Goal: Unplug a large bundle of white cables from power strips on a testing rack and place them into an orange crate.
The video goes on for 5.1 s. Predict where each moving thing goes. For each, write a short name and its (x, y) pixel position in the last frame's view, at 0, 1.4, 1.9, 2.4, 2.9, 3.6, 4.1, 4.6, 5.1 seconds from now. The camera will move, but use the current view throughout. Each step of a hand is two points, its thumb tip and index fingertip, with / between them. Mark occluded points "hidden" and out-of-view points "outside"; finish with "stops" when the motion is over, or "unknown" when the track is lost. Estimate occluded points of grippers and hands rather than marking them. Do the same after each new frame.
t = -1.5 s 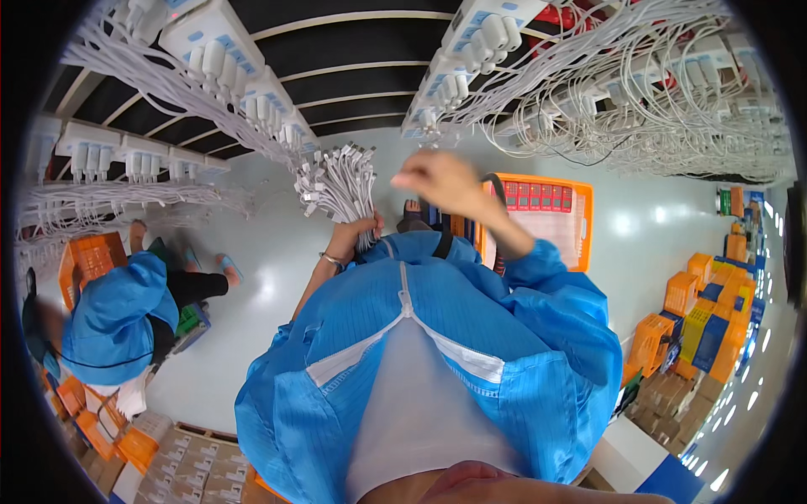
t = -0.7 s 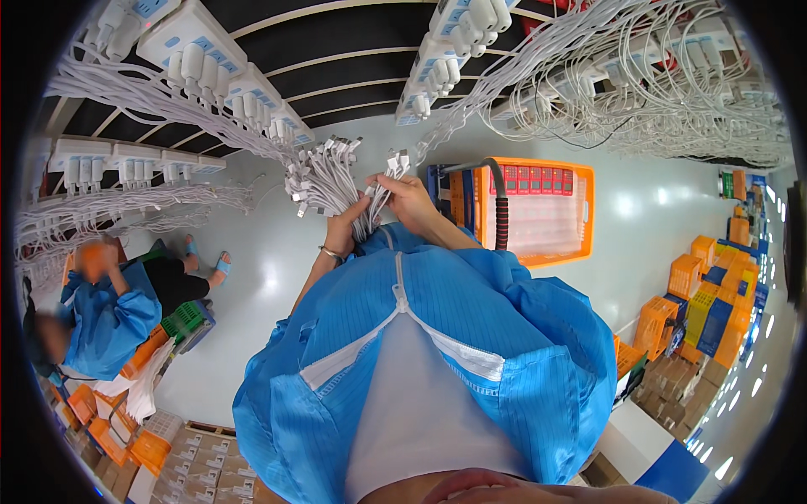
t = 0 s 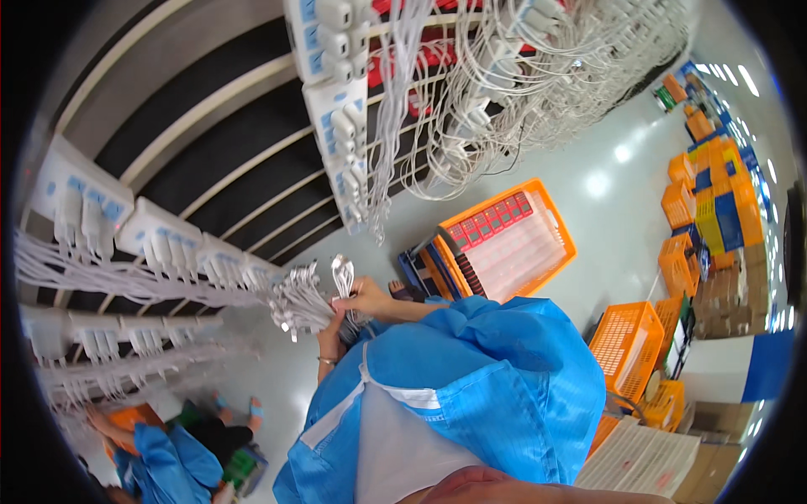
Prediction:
large bundle of white cables: (303, 302) (309, 291) (309, 281) (307, 284) (315, 290) (304, 295) (307, 290) stops
small bunch of white cables: (343, 280) (428, 34) outside (384, 6) (441, 7) (382, 104) (399, 64) (406, 60) (425, 60)
right hand: (336, 305)/(333, 299) (383, 43)/(389, 38) (377, 42)/(387, 39) (371, 31)/(402, 41) (412, 15)/(415, 1) (354, 115)/(357, 107) (375, 63)/(376, 72) (379, 57)/(374, 68) (397, 61)/(399, 64)

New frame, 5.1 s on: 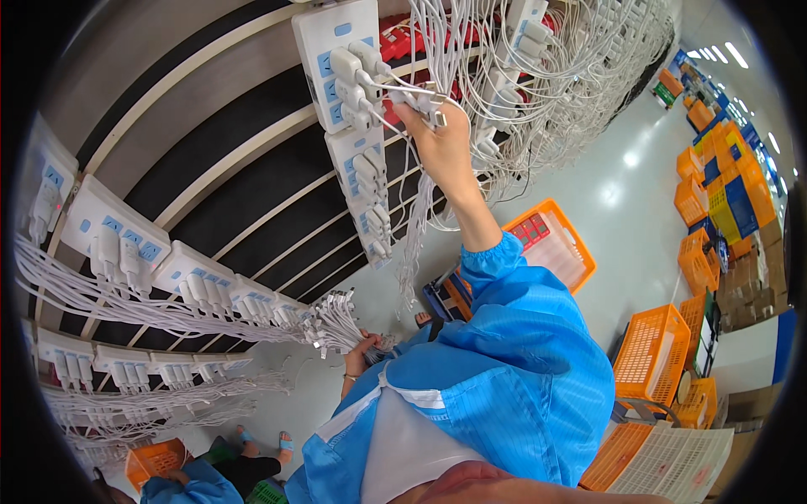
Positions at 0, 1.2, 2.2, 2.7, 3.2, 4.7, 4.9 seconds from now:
small bunch of white cables: (422, 106) (446, 143) (410, 135) (387, 135) (421, 130) (401, 134) (414, 142)
right hand: (398, 110)/(400, 112) (425, 140)/(429, 138) (387, 138)/(383, 136) (380, 143)/(387, 135) (394, 131)/(394, 148) (390, 133)/(403, 130) (395, 137)/(402, 130)

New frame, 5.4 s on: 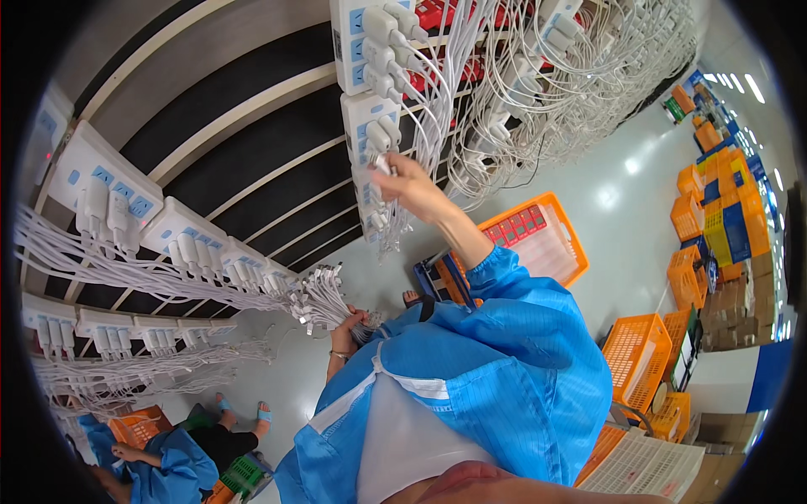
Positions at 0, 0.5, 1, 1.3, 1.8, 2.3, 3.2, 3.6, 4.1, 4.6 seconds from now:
small bunch of white cables: (383, 165) (402, 159) (410, 151) (403, 154) (399, 145) (413, 145) (390, 152) (412, 155) (402, 185) (397, 172)
right hand: (374, 175)/(370, 169) (397, 165)/(398, 162) (408, 157)/(408, 155) (404, 159)/(409, 157) (401, 152)/(406, 146) (422, 153)/(419, 134) (386, 158)/(399, 170) (413, 164)/(410, 156) (398, 191)/(393, 195) (392, 177)/(390, 179)

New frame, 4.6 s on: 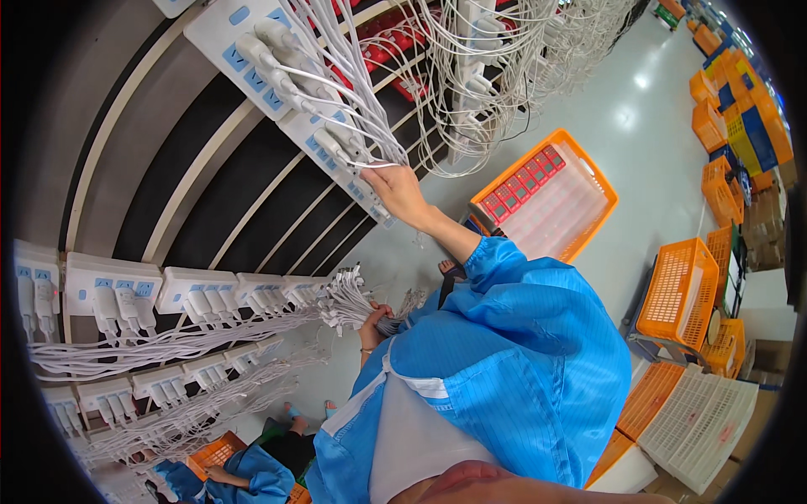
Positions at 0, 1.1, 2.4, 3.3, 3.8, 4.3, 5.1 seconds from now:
small bunch of white cables: (372, 166) (365, 161) (384, 152) (381, 151) (372, 147) (379, 160) hidden
right hand: (367, 173)/(368, 175) (356, 173)/(359, 183) (384, 168)/(380, 158) (374, 160)/(374, 162) (366, 162)/(373, 163) (372, 213)/(375, 199) (366, 286)/(369, 290)

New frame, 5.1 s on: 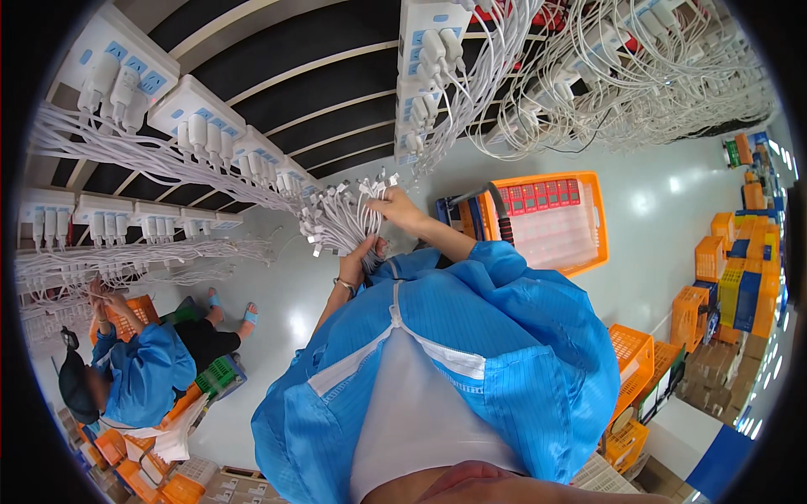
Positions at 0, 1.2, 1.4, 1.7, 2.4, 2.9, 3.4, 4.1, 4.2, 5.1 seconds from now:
large bundle of white cables: (338, 220) (332, 223) (332, 222) (334, 220) (332, 222) (331, 217) (329, 214) (328, 214) (328, 213) (328, 204)
small bunch of white cables: (376, 194) (457, 118) (455, 117) (455, 118) (444, 114) (468, 112) (464, 111) (462, 118) (464, 121) (457, 122)
left hand: (370, 237)/(377, 237) (371, 242)/(366, 239) (371, 241)/(366, 238) (372, 240)/(367, 237) (369, 242)/(364, 237) (368, 235)/(363, 232) (364, 233)/(359, 227) (362, 233)/(357, 228) (361, 233)/(357, 229) (358, 224)/(355, 222)
right hand: (367, 201)/(366, 208) (441, 111)/(430, 113) (436, 110)/(428, 112) (435, 107)/(437, 122) (440, 114)/(432, 118) (450, 104)/(445, 113) (443, 101)/(441, 103) (444, 104)/(447, 106) (447, 105)/(449, 108) (445, 111)/(450, 109)

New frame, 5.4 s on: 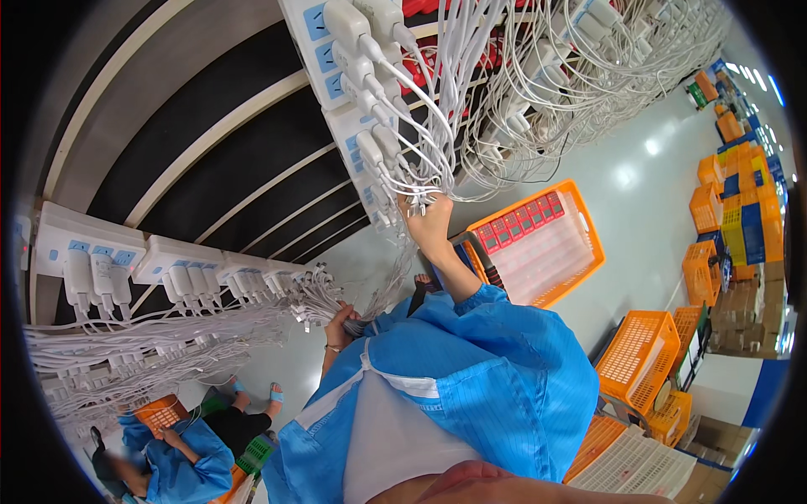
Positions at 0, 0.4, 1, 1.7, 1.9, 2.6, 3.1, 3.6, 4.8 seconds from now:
small bunch of white cables: (419, 202) (420, 194) (414, 192) (412, 193) (406, 193) (423, 256) (403, 211) stops
right hand: (402, 194)/(408, 194) (403, 189)/(407, 189) (404, 188)/(409, 182) (401, 188)/(402, 195) (399, 191)/(402, 193) (413, 258)/(412, 252) (388, 206)/(379, 209) (391, 207)/(382, 216) (401, 210)/(402, 212)

